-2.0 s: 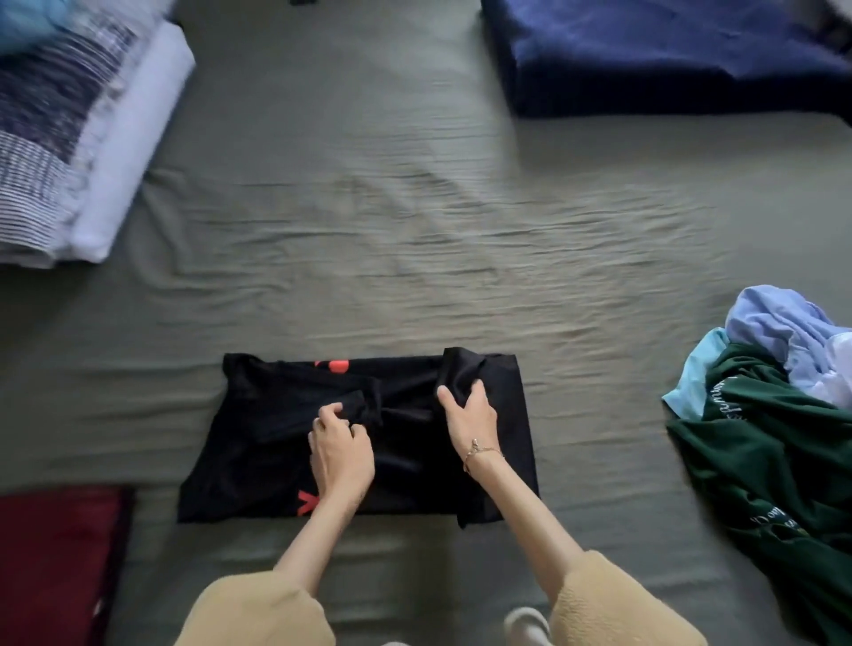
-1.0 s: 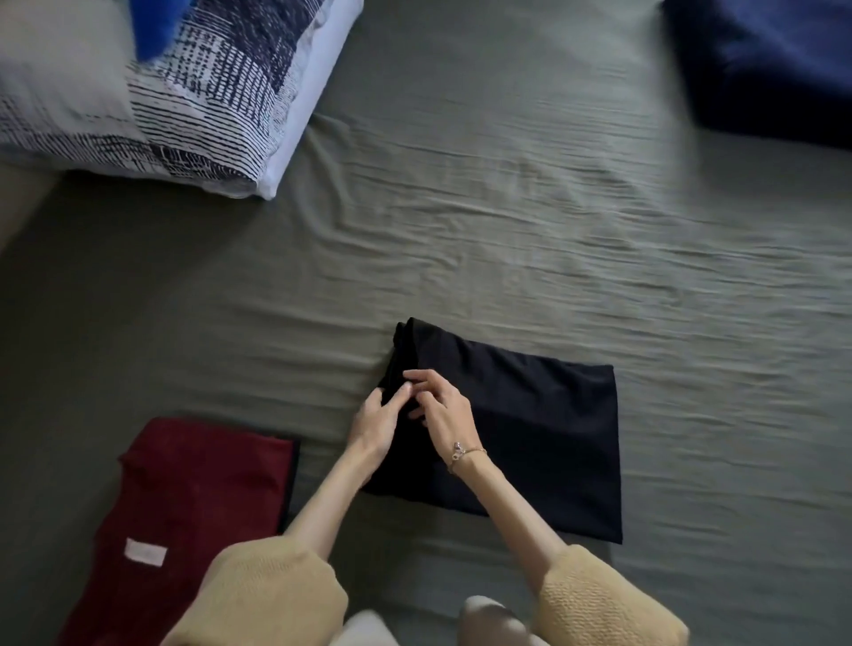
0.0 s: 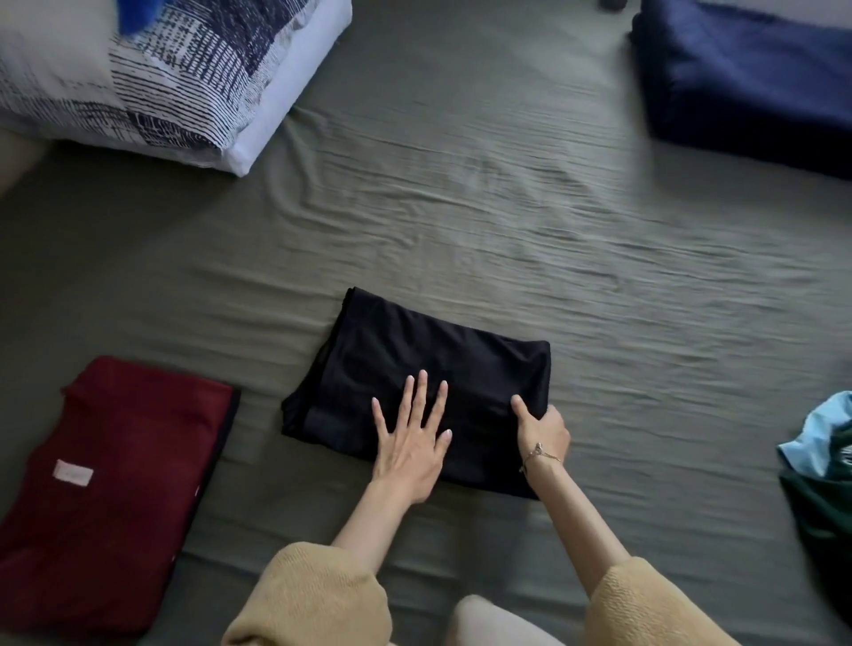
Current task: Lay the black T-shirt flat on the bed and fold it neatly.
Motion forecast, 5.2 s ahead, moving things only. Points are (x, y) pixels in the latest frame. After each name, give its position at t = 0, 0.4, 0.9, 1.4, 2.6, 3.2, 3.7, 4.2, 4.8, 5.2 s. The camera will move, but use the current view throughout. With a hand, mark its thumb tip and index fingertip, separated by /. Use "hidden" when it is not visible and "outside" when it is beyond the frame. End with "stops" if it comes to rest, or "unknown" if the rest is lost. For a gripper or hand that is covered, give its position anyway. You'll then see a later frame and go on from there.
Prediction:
black T-shirt with red lettering: (426, 393) (471, 403) (474, 410) (457, 405) (439, 350) (444, 408) (378, 445) (153, 471) (141, 484) (136, 482)
left hand: (451, 428)/(438, 373) (508, 439)/(499, 395) (483, 394)/(503, 396) (402, 375)/(402, 398) (377, 379)/(404, 376) (427, 415)/(401, 415) (334, 443)/(338, 426) (63, 461)/(74, 426) (26, 477)/(31, 452) outside
right hand: (518, 393)/(525, 411) (589, 407)/(591, 416) (522, 365)/(536, 344) (435, 383)/(437, 370) (497, 363)/(485, 342) (468, 386)/(477, 391) (399, 421)/(382, 426) (148, 460)/(169, 438) (154, 434)/(155, 455) (166, 410)/(193, 383)

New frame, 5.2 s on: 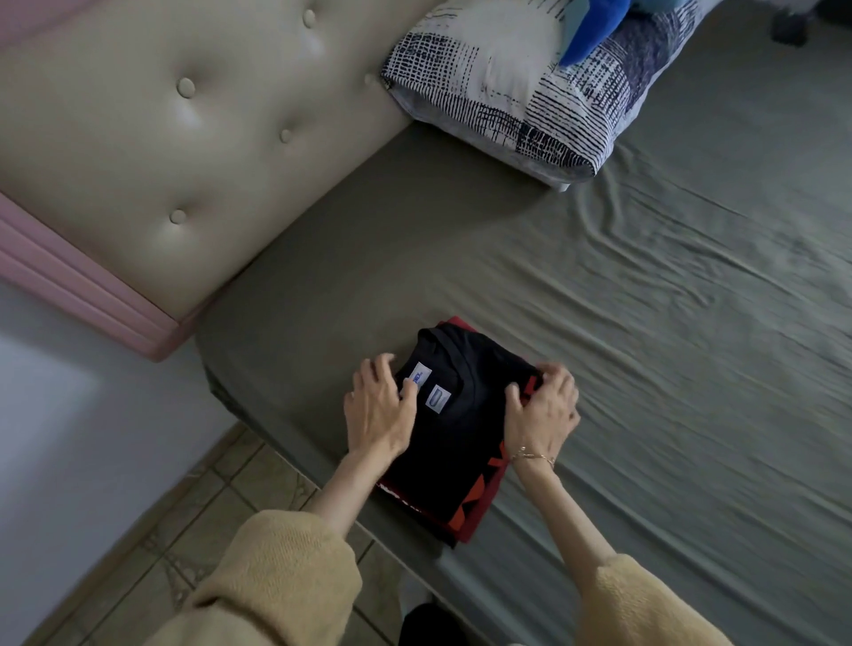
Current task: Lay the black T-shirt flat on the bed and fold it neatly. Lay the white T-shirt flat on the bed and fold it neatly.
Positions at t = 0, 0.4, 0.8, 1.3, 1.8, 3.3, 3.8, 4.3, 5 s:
black T-shirt with red lettering: (459, 424) (447, 432) (418, 349) stops
left hand: (404, 370)/(388, 352) (452, 404)/(429, 360) (502, 381)/(489, 354) outside outside unknown
right hand: (516, 382)/(536, 368) (442, 369)/(444, 334) (529, 369)/(534, 337) outside outside outside unknown

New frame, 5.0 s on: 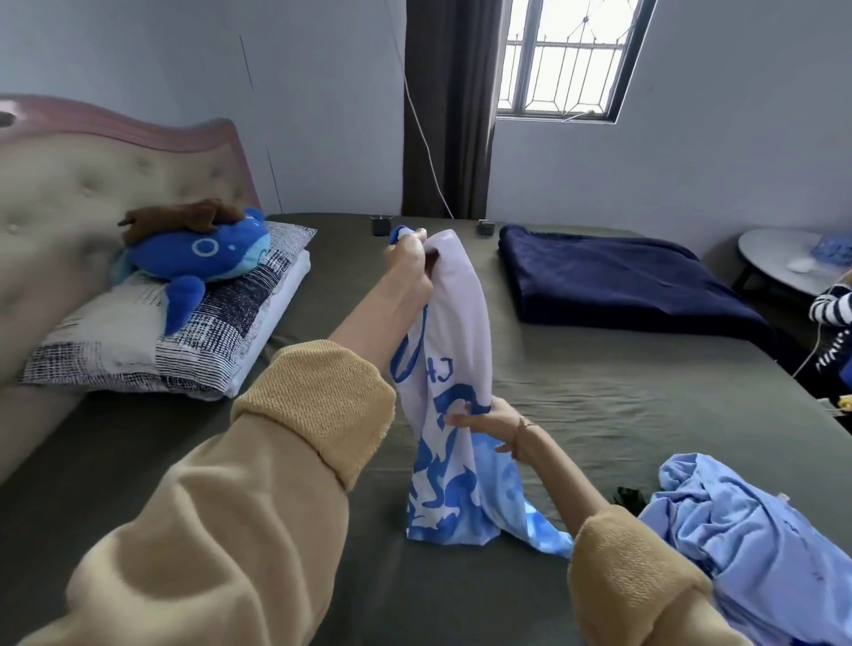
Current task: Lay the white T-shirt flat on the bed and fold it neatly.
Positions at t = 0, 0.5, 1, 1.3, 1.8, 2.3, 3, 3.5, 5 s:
white T-shirt with blue flames: (450, 400) (438, 394) (436, 463) (437, 470) (432, 411) (417, 454) (447, 577) (412, 444) (430, 484)
left hand: (424, 242)/(423, 243) (377, 255)/(354, 234) (429, 426)/(421, 355) (427, 396)/(437, 379) (356, 293)/(357, 288) (280, 400)/(292, 392) (366, 432)/(353, 445) (368, 416)/(353, 382) (372, 568)/(372, 549)
right hand: (444, 418)/(455, 408) (460, 387)/(451, 382) (436, 383)/(430, 386) (445, 408)/(427, 380) (520, 401)/(518, 402) (524, 440)/(517, 422) (497, 481)/(508, 498) (470, 420)/(485, 392) (562, 598)/(569, 613)

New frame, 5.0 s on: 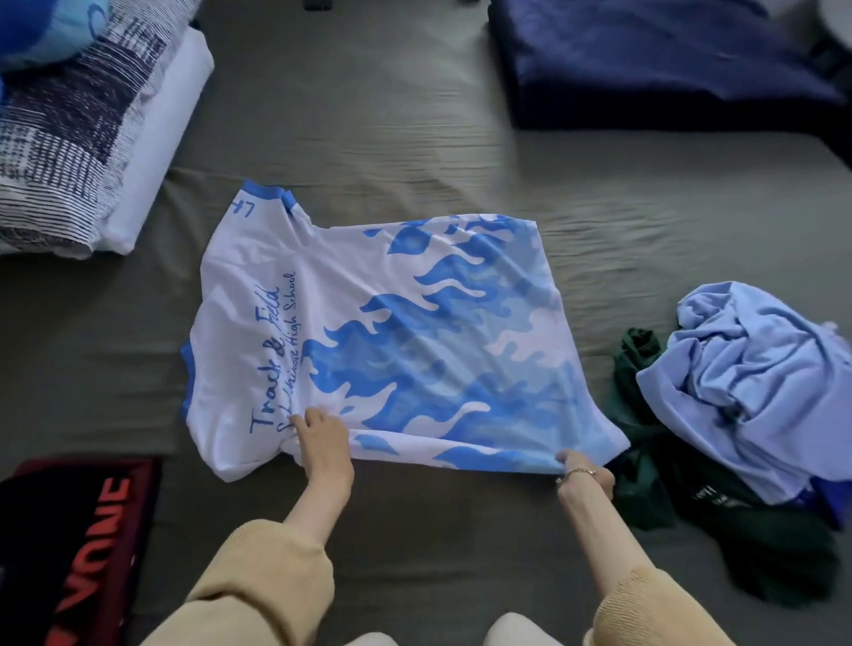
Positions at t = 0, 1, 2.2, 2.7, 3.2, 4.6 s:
white T-shirt with blue flames: (393, 346) (433, 350) (433, 350) (438, 358) (420, 351) (486, 359)
pile of green and blue clothes: (739, 426) (772, 419) (695, 367) stops
left hand: (329, 442)/(329, 421) (707, 370)/(638, 367) (630, 383)/(633, 376) (581, 489)/(561, 448) (592, 428)/(559, 439) (641, 480)/(615, 484)
right hand: (552, 454)/(559, 468) (770, 421)/(732, 417) (646, 396)/(651, 398) (561, 372)/(564, 382) (548, 314)/(551, 312) (591, 267)/(589, 270)

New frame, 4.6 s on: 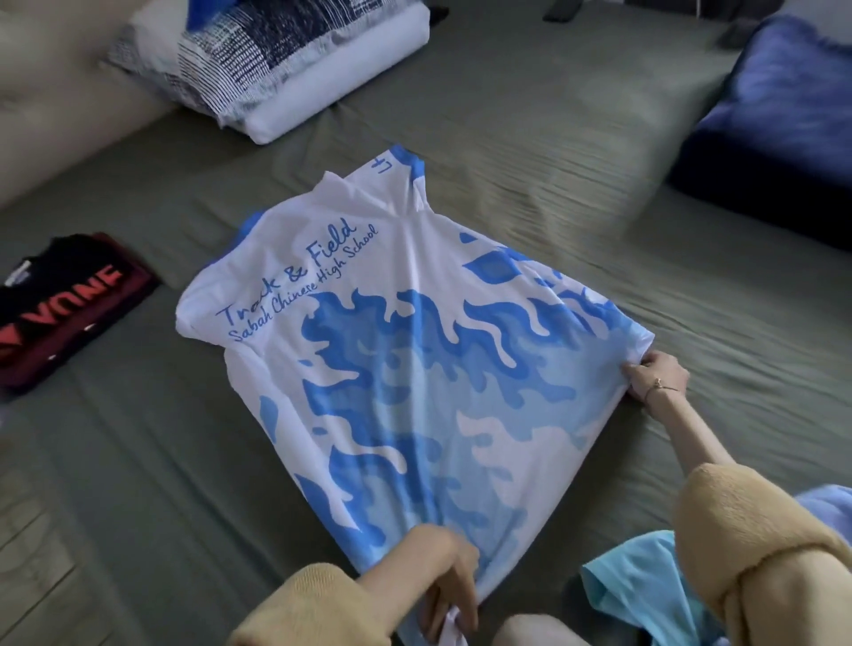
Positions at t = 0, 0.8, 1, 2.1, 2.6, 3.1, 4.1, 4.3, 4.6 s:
white T-shirt with blue flames: (406, 366) (418, 381) (415, 379) (381, 358) (350, 347) (308, 343) (297, 351) (300, 353) (310, 358)
left hand: (467, 627)/(436, 600) (523, 576)/(502, 594) (525, 573)/(504, 591) (271, 362)/(273, 343) (216, 320)/(206, 330) (180, 281)/(191, 285) (150, 373)/(155, 375) (129, 380)/(146, 387) (128, 393)/(134, 393)
right hand: (630, 369)/(630, 373) (645, 345)/(642, 337) (654, 353)/(663, 340) (342, 388)/(342, 379) (253, 410)/(270, 393) (264, 398)/(262, 421) (141, 400)/(165, 399) (186, 401)/(198, 400) (172, 436)/(180, 432)

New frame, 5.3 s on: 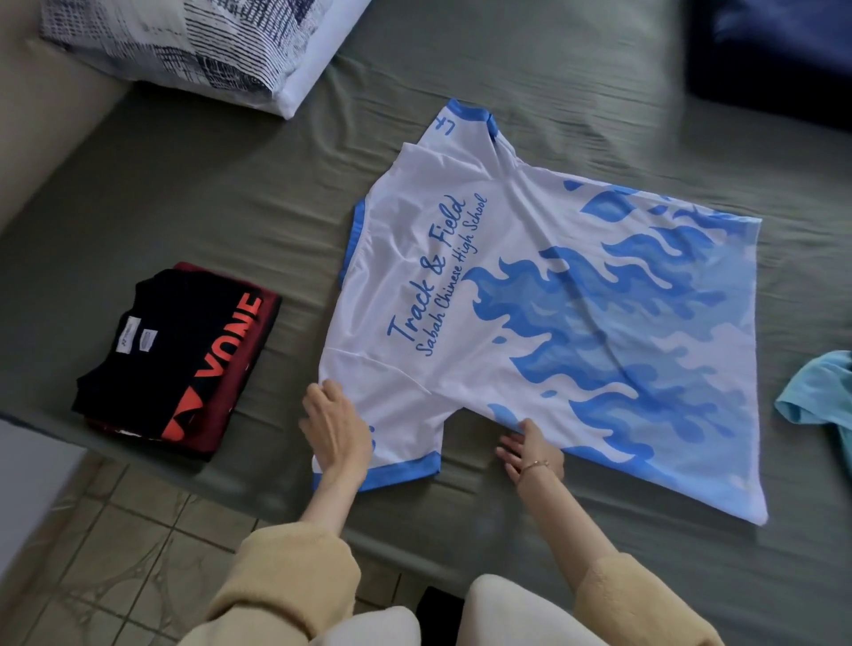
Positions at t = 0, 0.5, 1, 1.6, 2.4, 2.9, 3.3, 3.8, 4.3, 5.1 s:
white T-shirt with blue flames: (539, 317) (533, 318) (541, 316) (537, 313) (546, 311) (544, 301) (546, 293) (552, 286) (557, 276) (544, 267)
left hand: (343, 424)/(339, 400) (451, 448)/(469, 415) (564, 407)/(549, 368) (531, 372)/(539, 348) (548, 210)/(548, 195) (547, 177)/(546, 178) (548, 157)/(543, 167) (577, 187)/(564, 174) (542, 181)/(529, 159) (443, 114)/(442, 114)
right hand: (517, 424)/(508, 436) (654, 461)/(669, 491) (738, 470)/(752, 469) (744, 432)/(745, 420) (724, 242)/(744, 236) (758, 210)/(754, 227) (765, 194)/(757, 211) (699, 198)/(708, 193) (613, 191)/(615, 173) (506, 137)/(501, 139)

